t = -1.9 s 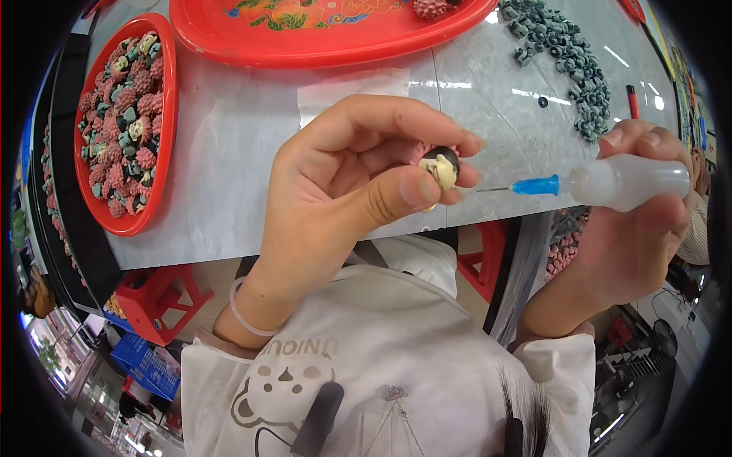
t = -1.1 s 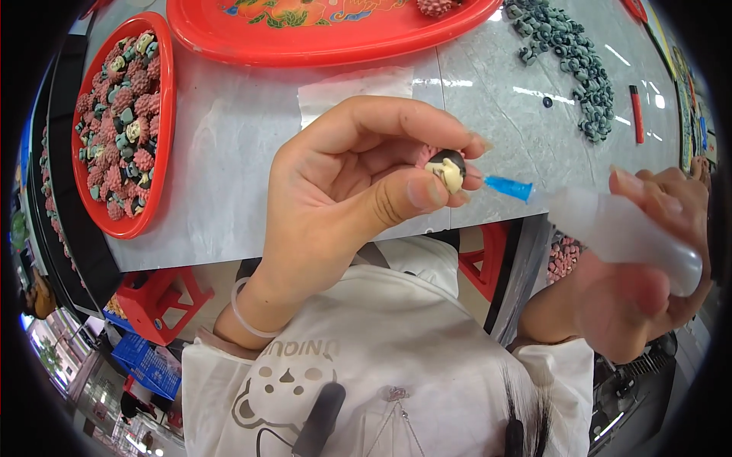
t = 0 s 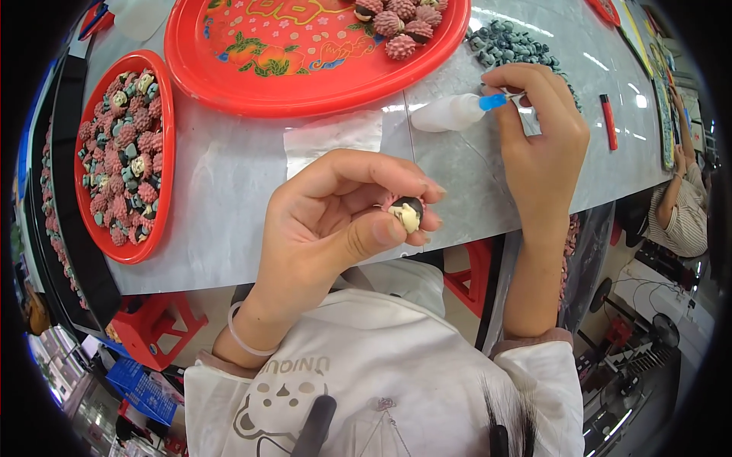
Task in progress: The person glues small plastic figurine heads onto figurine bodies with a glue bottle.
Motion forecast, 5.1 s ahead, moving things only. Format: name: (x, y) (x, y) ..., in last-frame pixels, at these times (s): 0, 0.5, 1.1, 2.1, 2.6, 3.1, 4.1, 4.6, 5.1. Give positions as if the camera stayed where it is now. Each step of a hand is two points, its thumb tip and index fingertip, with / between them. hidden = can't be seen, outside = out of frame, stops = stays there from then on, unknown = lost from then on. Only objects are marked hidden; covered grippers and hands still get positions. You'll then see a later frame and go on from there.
white glue bottle with blue needle tip: (452, 113) (452, 113) (452, 113) (452, 113) (452, 113) (452, 113) (452, 113) (463, 142) (566, 224)
pink-haired figurine head: (405, 213) (395, 225) (421, 271) (420, 258) (419, 261) (421, 269) hidden hidden hidden
gray-blue figurine body: hidden (542, 168) (477, 271) (468, 260) (466, 261) (458, 263) hidden hidden hidden
left hand: (405, 225)/(404, 180) (395, 241)/(398, 184) (419, 296)/(417, 213) (421, 277)/(413, 211) (419, 292)/(420, 215) (423, 313)/(412, 215) (91, 86)/(105, 59) (309, 52)/(324, 26) (365, 259)/(378, 182)
right hand: (509, 97)/(505, 74) (562, 171)/(539, 138) (487, 312)/(507, 243) (472, 303)/(500, 249) (470, 300)/(496, 251) (456, 276)/(482, 267) (569, 176)/(557, 142) (465, 158)/(475, 117) (604, 241)/(572, 154)

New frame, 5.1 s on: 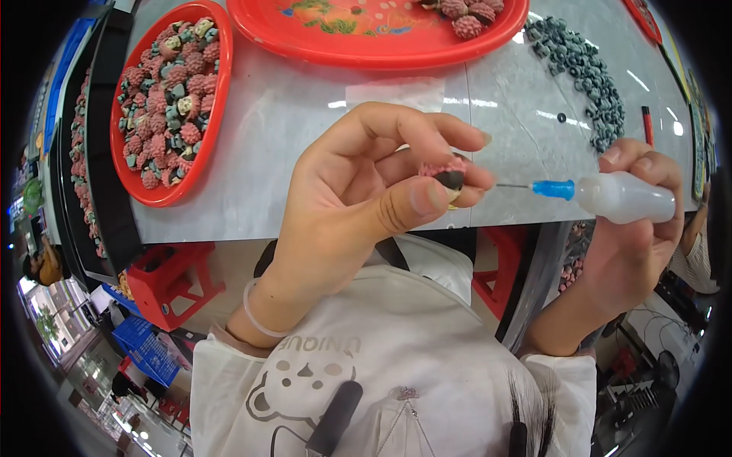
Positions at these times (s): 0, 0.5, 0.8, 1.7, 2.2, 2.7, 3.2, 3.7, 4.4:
white glue bottle with blue needle tip: (618, 197) (605, 217) (597, 256) (542, 88) (530, 85) stops
pink-haired figurine head: (445, 177) (455, 207) (458, 210) (447, 192) (442, 184) (473, 202) (486, 228) (480, 219) hidden
gray-blue figurine body: hidden hidden hidden hidden hidden (585, 172) (522, 233) (504, 222) hidden
left hand: (441, 195)/(446, 137) (458, 222)/(461, 155) (461, 225)/(459, 163) (443, 207)/(440, 159) (430, 200)/(441, 149) (471, 217)/(471, 148) (496, 251)/(477, 175) (484, 262)/(467, 183) outside
right hand: (646, 227)/(618, 146) (660, 244)/(626, 163) (640, 281)/(637, 189) (524, 115)/(554, 74) (588, 100)/(590, 81) (605, 183)/(590, 149) (524, 261)/(565, 219) (496, 235)/(531, 220) (618, 183)/(597, 144)

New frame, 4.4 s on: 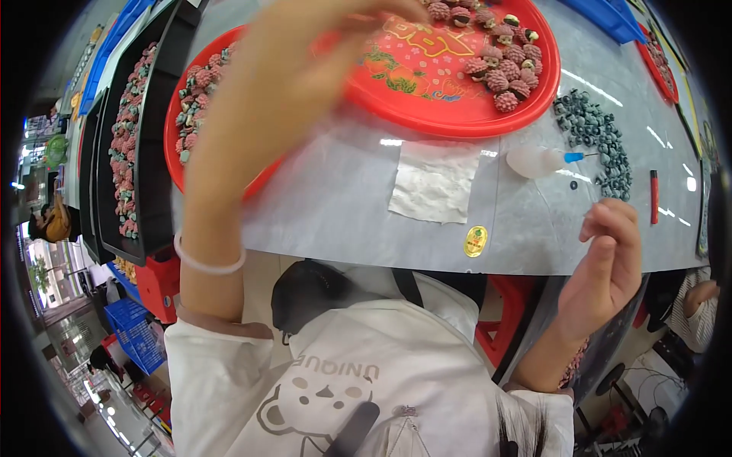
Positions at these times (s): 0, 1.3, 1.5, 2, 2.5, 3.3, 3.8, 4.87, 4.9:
white glue bottle with blue needle tip: (536, 161) (492, 209) (483, 227) (522, 259) (598, 266) (578, 284) (530, 175) (534, 187) (534, 187)
pink-haired figurine head: hidden (434, 220) (427, 212) (429, 214) (462, 240) (470, 237) (468, 237) (497, 263) (497, 265)
left hand: (391, 39)/(424, 17) (433, 229)/(438, 194) (427, 219)/(431, 190) (425, 219)/(439, 190) (453, 247)/(472, 211) (467, 243)/(474, 208) (459, 246)/(468, 211) (498, 266)/(491, 226) (498, 268)/(492, 227)
right hand: (610, 242)/(597, 209) (480, 220)/(492, 194) (483, 235)/(503, 196) (523, 268)/(544, 227) (621, 287)/(613, 225) (618, 323)/(632, 245) (526, 192)/(553, 162) (565, 277)/(560, 238) (558, 281)/(557, 241)

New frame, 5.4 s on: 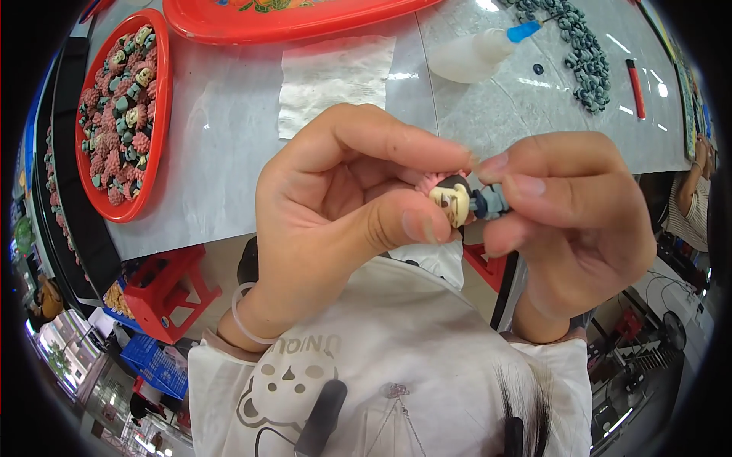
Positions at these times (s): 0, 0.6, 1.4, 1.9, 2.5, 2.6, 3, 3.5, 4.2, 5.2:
white glue bottle with blue needle tip: (472, 55) (472, 55) (459, 65) (600, 126) (606, 207) (599, 195) (616, 105) (456, 52) stops
pink-haired figurine head: (450, 199) (264, 127) hidden hidden hidden hidden hidden hidden hidden hidden
gray-blue figurine body: (491, 202) (306, 132) hidden hidden hidden hidden hidden hidden hidden hidden
pink-haired figurine head: hidden hidden hidden (399, 121) (406, 150) (401, 146) (413, 145) (392, 137) (448, 165) (454, 197)
gray-blue figurine body: hidden hidden hidden hidden hidden hidden hidden hidden (562, 144) (485, 203)
left hand: (450, 221)/(429, 138) (247, 125)/(272, 52) outside (372, 105)/(406, 82) (382, 143)/(410, 108) (380, 140)/(408, 106) (379, 146)/(401, 113) (368, 131)/(388, 105) (448, 165)/(439, 115) (459, 259)/(435, 162)
right hand: (485, 244)/(526, 191) (534, 320)/(522, 169) (487, 88)/(487, 38) (638, 154)/(585, 79) (630, 244)/(636, 125) (626, 256)/(638, 129) (614, 137)/(607, 83) (547, 34)/(549, 12) (588, 158)/(559, 112) (479, 214)/(530, 201)

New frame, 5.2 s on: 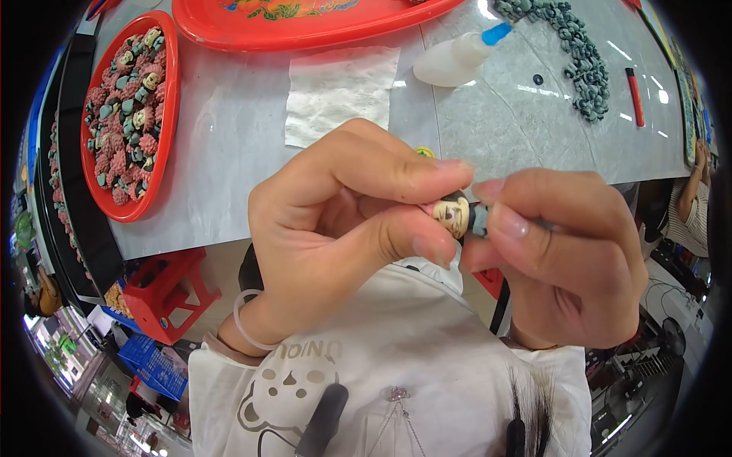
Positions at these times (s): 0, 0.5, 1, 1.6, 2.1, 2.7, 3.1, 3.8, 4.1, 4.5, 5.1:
pink-haired figurine head: (451, 215) (199, 111) hidden hidden hidden hidden hidden hidden hidden hidden hidden
gray-blue figurine body: (480, 219) (222, 99) (97, 117) hidden hidden hidden hidden hidden hidden hidden hidden
bunch of assembled pink and gray figurines: (127, 117) (127, 117) (127, 117) (135, 115) (113, 124) (125, 119) (126, 108) (113, 125) (115, 125) (117, 119) (124, 113)
left hand: (454, 274)/(434, 180) (244, 123)/(241, 61) (108, 117)/(102, 104) (111, 108)/(100, 96) (94, 95)/(87, 83) (106, 127)/(98, 120) (134, 107)/(114, 99) (115, 157)/(99, 130) (119, 165)/(105, 140) (111, 140)/(105, 124) (118, 122)/(109, 109)
right hand: (475, 229)/(522, 219) (464, 276)/(503, 168) (492, 162)/(501, 129) (489, 161)/(488, 145) (499, 167)/(495, 147) (500, 157)/(496, 139) (500, 159)/(490, 144) (497, 156)/(491, 140) (497, 156)/(490, 139) (496, 162)/(489, 145) (494, 158)/(487, 145)

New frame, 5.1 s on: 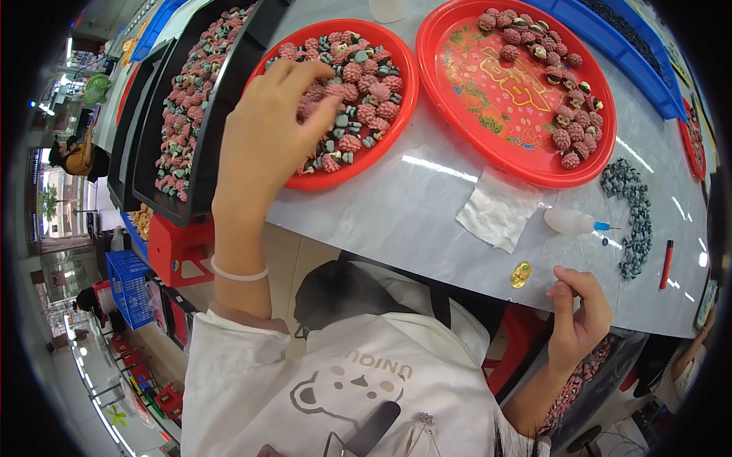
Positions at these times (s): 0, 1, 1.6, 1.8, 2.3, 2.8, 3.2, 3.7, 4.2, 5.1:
white glue bottle with blue needle tip: (571, 222) (571, 222) (571, 222) (571, 222) (571, 222) (571, 222) (571, 222) (571, 222) (565, 239) (551, 230)
large red patterned tray: (516, 88) (516, 88) (516, 88) (516, 88) (516, 88) (516, 88) (520, 94) (527, 121) (524, 121) (529, 106)
bunch of pink figurine heads: (559, 75) (559, 75) (559, 75) (559, 75) (559, 75) (569, 100) (559, 128) (536, 158) (544, 161) (555, 147)
bunch of assembled pink and gray figurines: (345, 98) (339, 101) (343, 103) (351, 101) (345, 68) stops
left hand: (334, 100)/(325, 79) (305, 113)/(316, 93) (323, 79)/(321, 56) (331, 81)/(333, 61) (346, 10)/outside (565, 51)/(562, 44) (596, 89)/(591, 83) (579, 126)/(579, 134) (539, 129)/(532, 102) (578, 122)/(578, 101)
right hand: (564, 281)/(564, 272) (567, 281)/(565, 270) (568, 283)/(566, 272) (566, 278)/(564, 268) (572, 281)/(573, 270) (584, 296)/(585, 286) (580, 290)/(582, 278) (580, 290)/(583, 277) (586, 243)/(589, 216) (545, 244)/(562, 219)

